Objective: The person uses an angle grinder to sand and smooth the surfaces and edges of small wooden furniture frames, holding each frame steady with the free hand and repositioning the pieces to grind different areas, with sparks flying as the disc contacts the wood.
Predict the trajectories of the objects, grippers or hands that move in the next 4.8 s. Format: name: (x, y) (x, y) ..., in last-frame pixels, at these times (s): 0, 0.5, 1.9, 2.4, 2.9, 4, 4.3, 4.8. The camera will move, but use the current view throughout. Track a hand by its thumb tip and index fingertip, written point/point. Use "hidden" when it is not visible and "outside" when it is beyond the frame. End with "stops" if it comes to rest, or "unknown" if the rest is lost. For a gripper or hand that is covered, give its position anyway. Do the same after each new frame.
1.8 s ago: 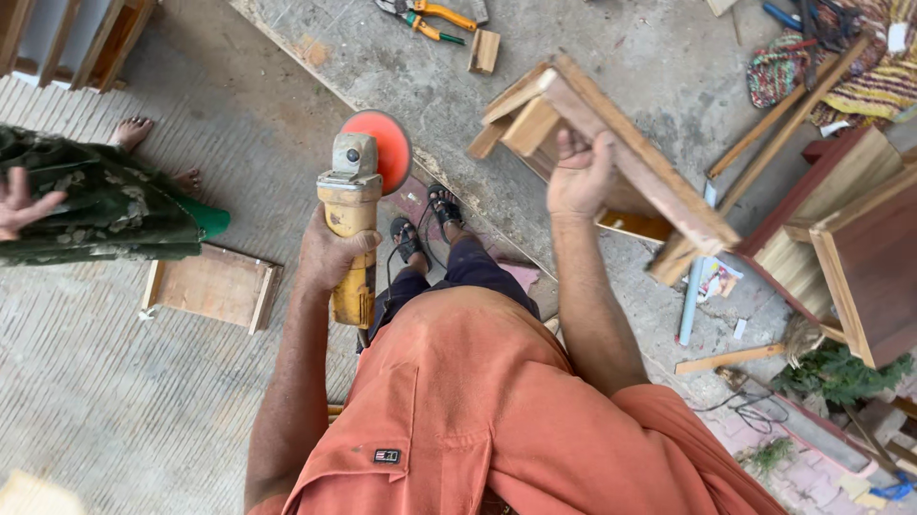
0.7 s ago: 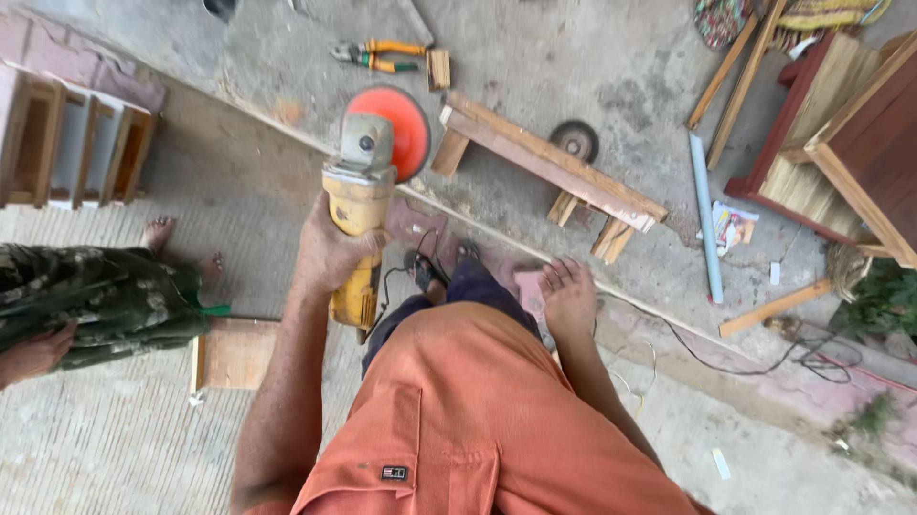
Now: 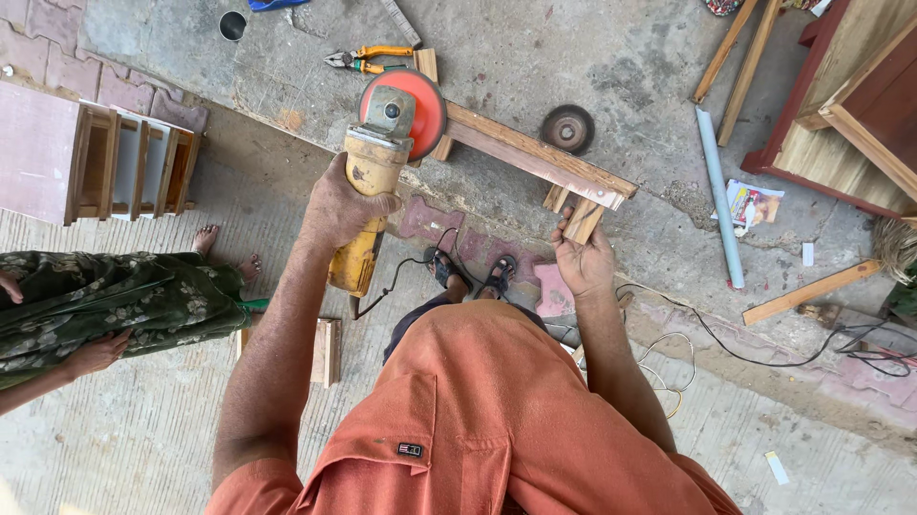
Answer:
yellow angle grinder with orange disc: (372, 172) (392, 179) (512, 216) (550, 219) (436, 199) (331, 191) (323, 225) (311, 235)
small wooden table with short legs: (523, 157) (521, 157) (492, 146) (488, 143) (491, 148) (509, 149) (508, 144) (550, 172)
left hand: (395, 207)/(366, 167) (415, 213)/(385, 172) (517, 261)/(497, 197) (547, 262)/(532, 202) (456, 235)/(428, 193) (356, 207)/(332, 181) (349, 238)/(327, 212) (336, 249)/(316, 226)
right hand: (601, 215)/(584, 203) (600, 211)/(585, 199) (591, 208)/(571, 196) (587, 206)/(568, 193) (593, 208)/(569, 194) (610, 183)/(580, 170) (628, 150)/(593, 140) (652, 123)/(625, 120)

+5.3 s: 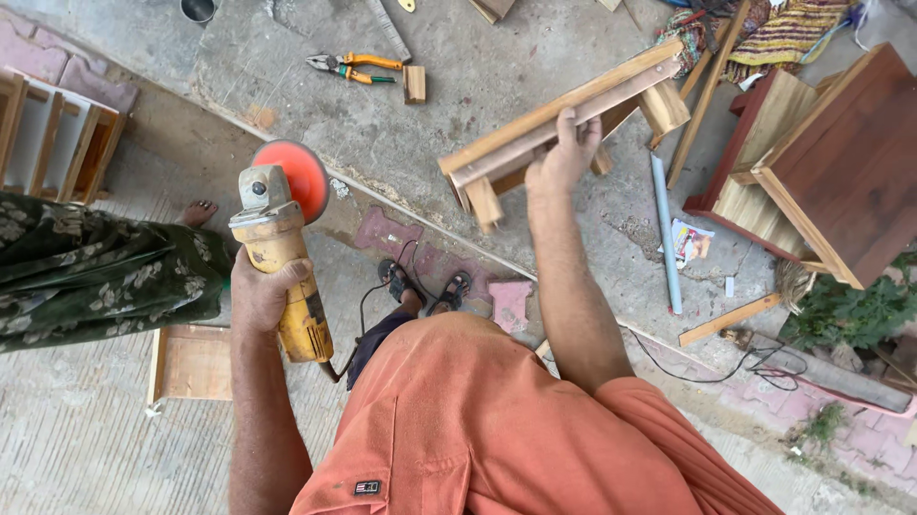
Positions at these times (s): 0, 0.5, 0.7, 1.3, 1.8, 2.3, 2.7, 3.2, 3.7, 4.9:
yellow angle grinder with orange disc: (277, 246) (287, 229) (295, 225) (364, 217) (401, 206) (463, 182) (509, 163) (532, 143) (542, 143) (322, 211)
small wooden table with short legs: (566, 126) (509, 145) (507, 147) (497, 139) (492, 132) (482, 140) (477, 143) (476, 139) (474, 142) (490, 138)
left hand: (305, 266)/(286, 241) (316, 249)/(289, 222) (327, 245)/(298, 217) (392, 245)/(353, 217) (426, 241)/(381, 199) (479, 225)/(445, 174) (515, 209)/(487, 153) (536, 190)/(509, 127) (544, 193)/(518, 134) (353, 231)/(317, 207)
right hand: (570, 110)/(591, 104) (517, 144)/(530, 135) (519, 152)/(523, 150) (593, 175)/(593, 159) (584, 167)/(586, 148) (579, 173)/(579, 150) (573, 174)/(574, 151) (573, 176)/(571, 153) (572, 174)/(571, 151) (596, 166)/(576, 154)

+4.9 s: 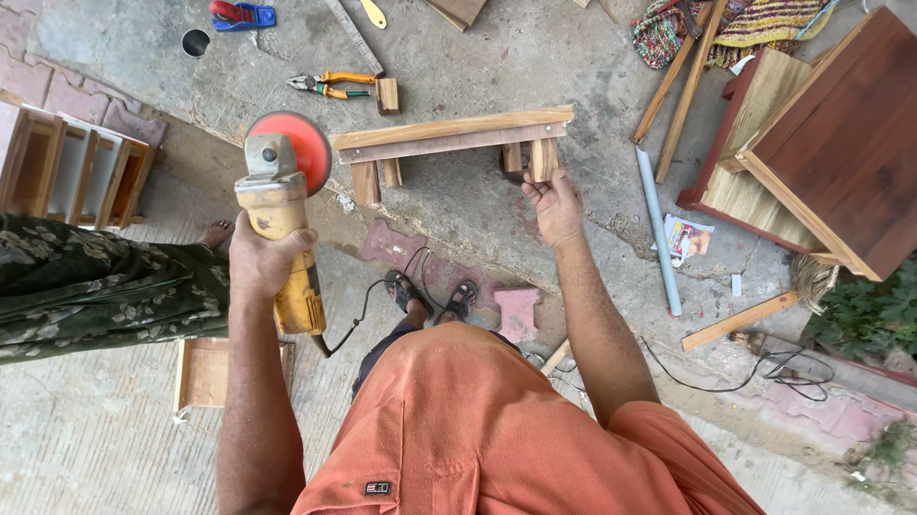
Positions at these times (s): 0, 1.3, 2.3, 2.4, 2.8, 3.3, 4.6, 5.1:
yellow angle grinder with orange disc: (279, 217) (253, 245) (325, 201) (328, 198) (340, 192) (386, 198) (363, 196) (441, 193)
small wooden table with short legs: (453, 140) (484, 154) (483, 156) (484, 157) (479, 155) (481, 151) (476, 152) (466, 148)
left hand: (309, 235)/(277, 214) (282, 260)/(258, 240) (350, 231)/(317, 203) (353, 230)/(321, 200) (366, 228)/(333, 193) (401, 235)/(363, 189) (385, 231)/(351, 193) (449, 233)/(421, 188)
right hand: (561, 160)/(542, 150) (381, 164)/(400, 145) (578, 209)/(559, 197) (574, 208)/(557, 198) (570, 205)/(555, 193) (575, 201)/(559, 189) (575, 205)/(554, 190) (563, 201)/(548, 187)

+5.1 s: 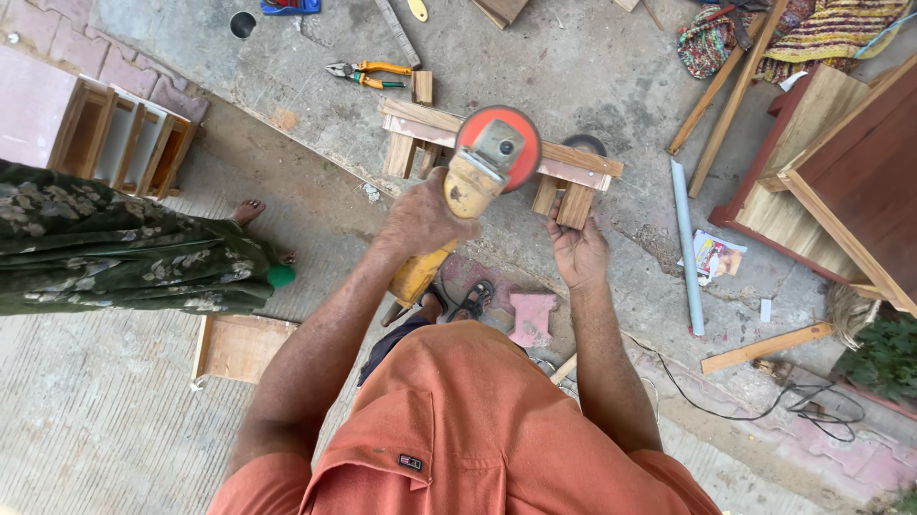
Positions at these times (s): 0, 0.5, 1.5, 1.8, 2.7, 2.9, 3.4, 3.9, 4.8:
yellow angle grinder with orange disc: (468, 190) (369, 181) (531, 198) (446, 187) (304, 253) (302, 254) (301, 248) (298, 263) (292, 233)
small wooden table with short legs: (497, 147) (503, 152) (477, 153) (481, 150) (516, 156) (518, 155) (488, 110) (487, 137) (484, 186)
left hand: (473, 231)/(449, 184) (395, 216)/(368, 174) (525, 242)/(510, 182) (457, 224)/(436, 176) (324, 262)/(313, 244) (323, 267)/(313, 249) (321, 263)/(311, 244) (318, 280)/(309, 260) (317, 255)/(298, 226)
right hand: (591, 208)/(577, 192) (592, 206)/(571, 193) (580, 207)/(561, 194) (582, 205)/(559, 192) (560, 182)/(597, 156) (565, 164)/(592, 141) (557, 87)/(575, 46) unknown

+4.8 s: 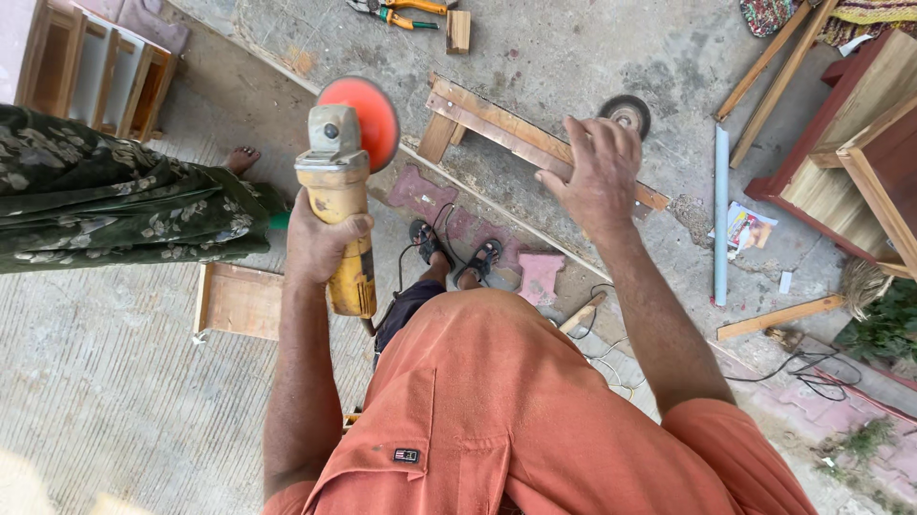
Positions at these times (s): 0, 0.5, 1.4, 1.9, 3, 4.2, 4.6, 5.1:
yellow angle grinder with orange disc: (338, 196) (391, 168) (474, 188) (391, 157) (410, 169) (562, 229) (566, 221) (405, 157)
small wooden table with short legs: (539, 149) (538, 154) (534, 142) (534, 142) (534, 144) (513, 140) (514, 141) (529, 148)
left hand: (367, 221)/(342, 187) (417, 203)/(380, 163) (482, 234)/(451, 171) (423, 194)/(382, 149) (434, 207)/(399, 161) (556, 275)/(548, 210) (558, 264)/(546, 203) (429, 193)/(396, 152)
right hand: (543, 181)/(577, 123) (623, 232)/(612, 210) (612, 222)/(606, 201) (614, 223)/(609, 204) (616, 222)/(605, 202) (603, 218)/(594, 198) stops

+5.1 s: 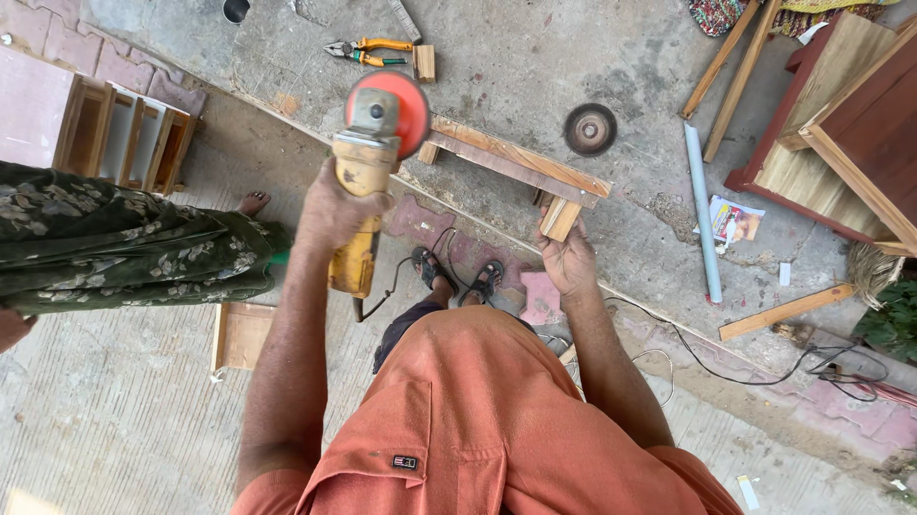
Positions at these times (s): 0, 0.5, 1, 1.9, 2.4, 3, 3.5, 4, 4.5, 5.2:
yellow angle grinder with orange disc: (364, 172) (423, 207) (532, 225) (300, 241) (428, 243) (474, 207) (475, 204) (477, 201) (479, 196) (481, 204)
small wooden table with short legs: (489, 157) (478, 153) (479, 151) (498, 155) hidden hidden hidden (546, 147) stops
left hand: (387, 202)/(357, 169) (440, 240)/(412, 197) (524, 257)/(508, 207) (327, 256)/(311, 237) (444, 263)/(419, 243) (493, 224)/(465, 200) (495, 222)/(465, 196) (496, 221)/(468, 196) (499, 214)/(480, 185) (497, 223)/(471, 200)
right hand: (574, 218)/(563, 199) (574, 220)/(561, 199) (568, 215)/(555, 196) (590, 204)/(629, 174) unknown

